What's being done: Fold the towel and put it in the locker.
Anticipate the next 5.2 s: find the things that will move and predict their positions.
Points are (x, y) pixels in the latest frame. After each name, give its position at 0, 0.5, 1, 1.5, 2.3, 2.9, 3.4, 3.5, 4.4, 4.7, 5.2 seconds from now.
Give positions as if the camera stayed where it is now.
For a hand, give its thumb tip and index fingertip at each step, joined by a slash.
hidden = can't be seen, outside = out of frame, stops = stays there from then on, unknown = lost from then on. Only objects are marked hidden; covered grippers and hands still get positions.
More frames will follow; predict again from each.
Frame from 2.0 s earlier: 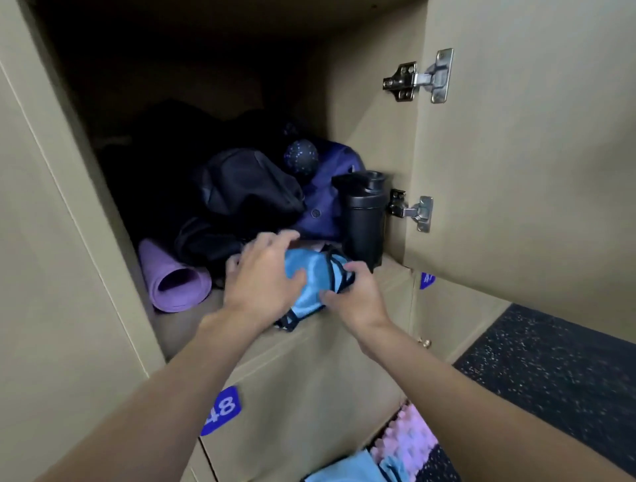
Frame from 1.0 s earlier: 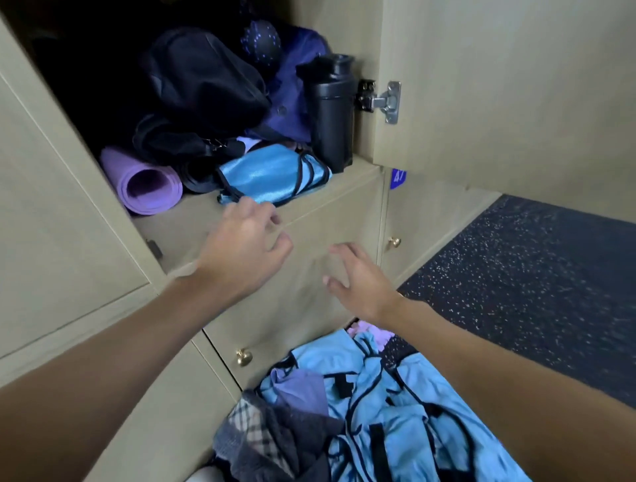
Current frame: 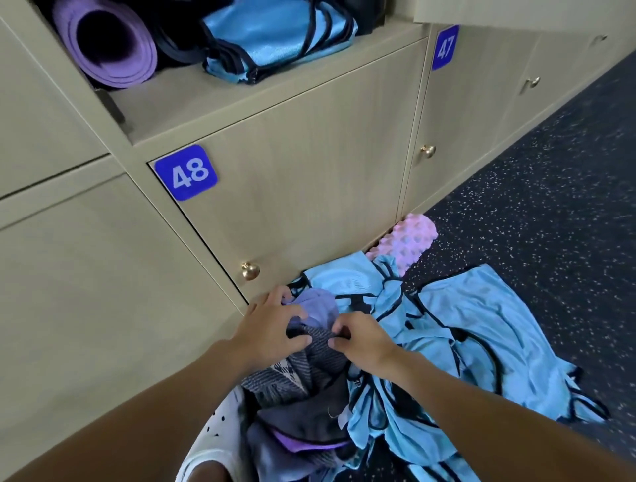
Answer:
dark gray towel with plaid band: (296, 368) (291, 432) hidden hidden hidden hidden hidden hidden hidden hidden hidden
left hand: (310, 337)/(307, 316) (325, 250)/(315, 253) unknown
right hand: (329, 339)/(332, 344) (341, 231)/(348, 236) (488, 119)/(496, 65) (461, 122)/(437, 119) (528, 64)/outside (560, 43)/(539, 19) (566, 51)/outside (541, 60)/outside (514, 132)/(502, 53) (613, 47)/outside outside

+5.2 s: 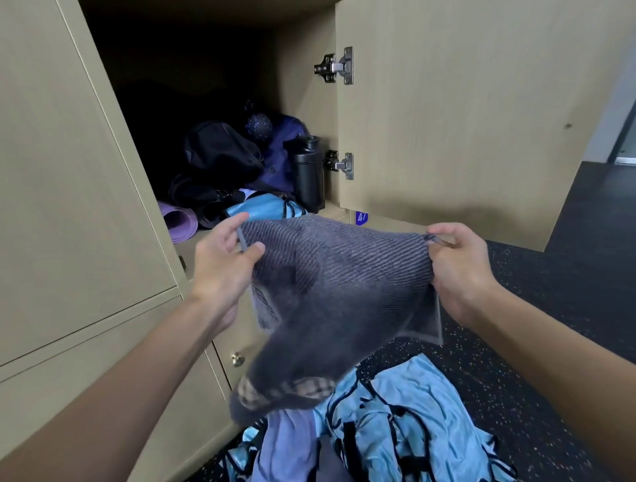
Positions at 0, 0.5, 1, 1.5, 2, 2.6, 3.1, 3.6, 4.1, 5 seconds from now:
dark gray towel with plaid band: (333, 303) (377, 348) (313, 351) (344, 349) (354, 373) (325, 350) (355, 359) (359, 355) (329, 316) (353, 326)
left hand: (263, 248)/(253, 215) (358, 288)/(353, 269) (311, 253)/(321, 252) (282, 282)/(298, 259) (340, 274)/(342, 274) (339, 265)/(345, 262) (335, 277)/(333, 228) (307, 261)/(292, 232) (251, 256)/(244, 231) (254, 270)/(258, 242)
right hand: (428, 246)/(423, 230) (363, 262)/(360, 237) (376, 252)/(380, 227) (378, 286)/(368, 280) (352, 291)/(348, 241) (345, 277)/(341, 243) (339, 287)/(334, 272) (375, 265)/(371, 238) (445, 264)/(445, 243) (459, 266)/(461, 240)

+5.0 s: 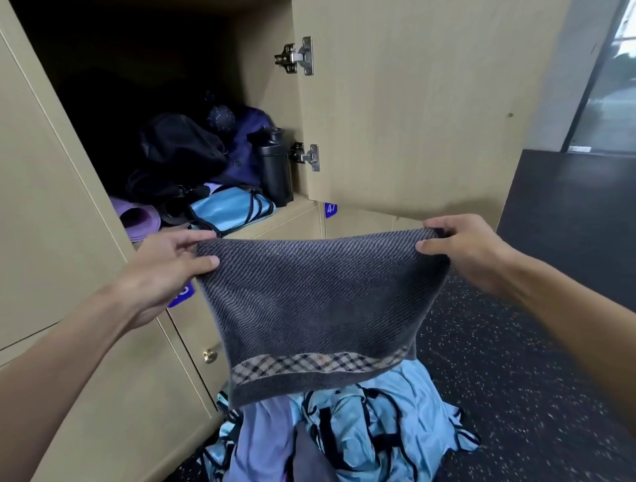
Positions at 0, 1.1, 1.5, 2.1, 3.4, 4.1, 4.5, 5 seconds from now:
dark gray towel with plaid band: (318, 313) (327, 346) (334, 370) (314, 359) (303, 340) (300, 336) (330, 334) (308, 320)
left hand: (217, 263)/(220, 236) (257, 246)/(257, 268) (312, 266)/(310, 284) (302, 272)/(308, 266) (263, 254)/(274, 255) (250, 246)/(262, 246) (243, 248)/(256, 250) (244, 243)/(255, 243)
right hand: (416, 250)/(418, 225) (398, 267)/(391, 272) (339, 297)/(317, 295) (334, 292)/(314, 286) (351, 318)/(357, 300) (356, 296)/(349, 294) (358, 240)/(362, 259) (355, 264)/(352, 265)

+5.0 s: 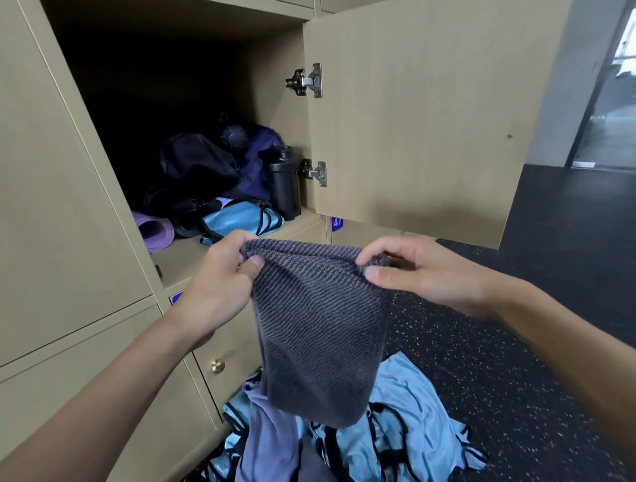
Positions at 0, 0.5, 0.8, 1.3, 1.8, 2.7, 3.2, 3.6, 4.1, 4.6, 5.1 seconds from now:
dark gray towel with plaid band: (318, 330) (352, 357) (360, 346) (316, 319) (331, 313) (321, 293) (333, 272) (327, 297) (308, 279) (219, 214) (187, 230)
left hand: (258, 256)/(268, 256) (295, 270)/(304, 262) (304, 275)/(319, 269) (315, 272)/(279, 224) (289, 250)/(233, 214) (287, 241)/(292, 236) (305, 279)/(239, 203) (295, 289)/(286, 239) (272, 280)/(260, 264) (205, 210)/(191, 191) (217, 241)/(207, 211)
right hand: (363, 277)/(360, 278) (379, 242)/(380, 255) (394, 239)/(395, 252) (361, 224)/(379, 197) (358, 276)/(378, 205) (358, 251)/(364, 228) (367, 243)/(395, 195) (361, 313)/(344, 250) (337, 277)/(337, 252) (241, 201)/(245, 190) (207, 210)/(214, 200)

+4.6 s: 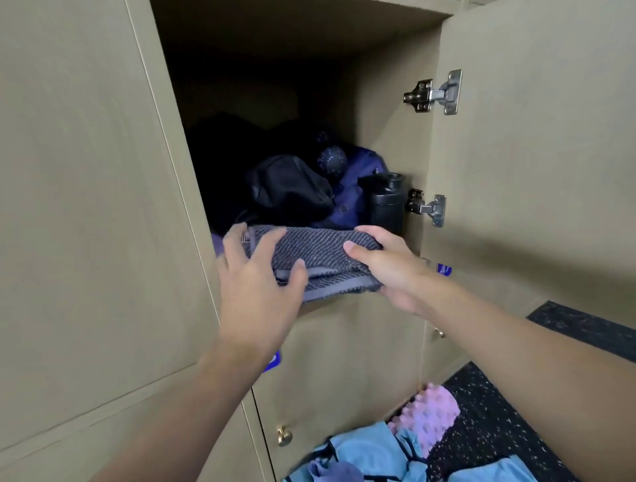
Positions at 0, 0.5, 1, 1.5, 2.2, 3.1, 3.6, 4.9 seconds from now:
dark gray towel with plaid band: (313, 260) (272, 268) (276, 268) (273, 269) (272, 271) (272, 276) stops
lavender-blue cloth: (336, 472) (336, 472) (336, 472) (336, 472) (336, 472) (336, 472) outside (423, 431)
left hand: (300, 259)/(286, 231) (305, 289)/(297, 249) (319, 278)/(314, 242) (311, 279)/(302, 257) (318, 294)/(310, 261) (385, 376)/(375, 357) outside (398, 356)/(405, 333)
right hand: (342, 244)/(347, 230) (296, 247)/(304, 233) (315, 286)/(316, 265) (320, 273)/(323, 256) (325, 276)/(326, 255) (393, 384)/(392, 352) outside (457, 332)/(492, 295)

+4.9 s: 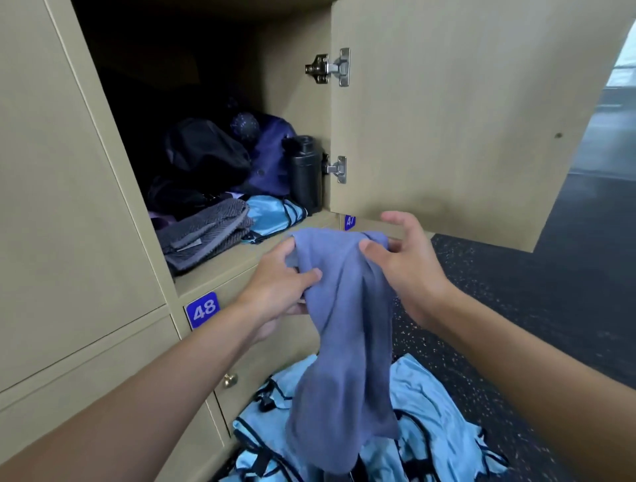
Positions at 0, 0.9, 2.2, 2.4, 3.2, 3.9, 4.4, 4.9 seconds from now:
lavender-blue cloth: (343, 343) (357, 321) (372, 321) (383, 322) (350, 312) (354, 290) (363, 303) (360, 288)
left hand: (320, 270)/(323, 253) (340, 257)/(338, 248) (349, 262)/(331, 242) (333, 258)/(334, 269) (260, 228)/(263, 235) (262, 227)/(266, 218) (262, 228)/(263, 219) (258, 227)/(260, 234)
right hand: (358, 242)/(377, 214) (359, 258)/(368, 228) (361, 249)/(361, 252) (367, 255)/(362, 235) (416, 264)/(415, 252) (432, 251)/(438, 229) (443, 240)/(440, 233) (452, 237)/(451, 247)

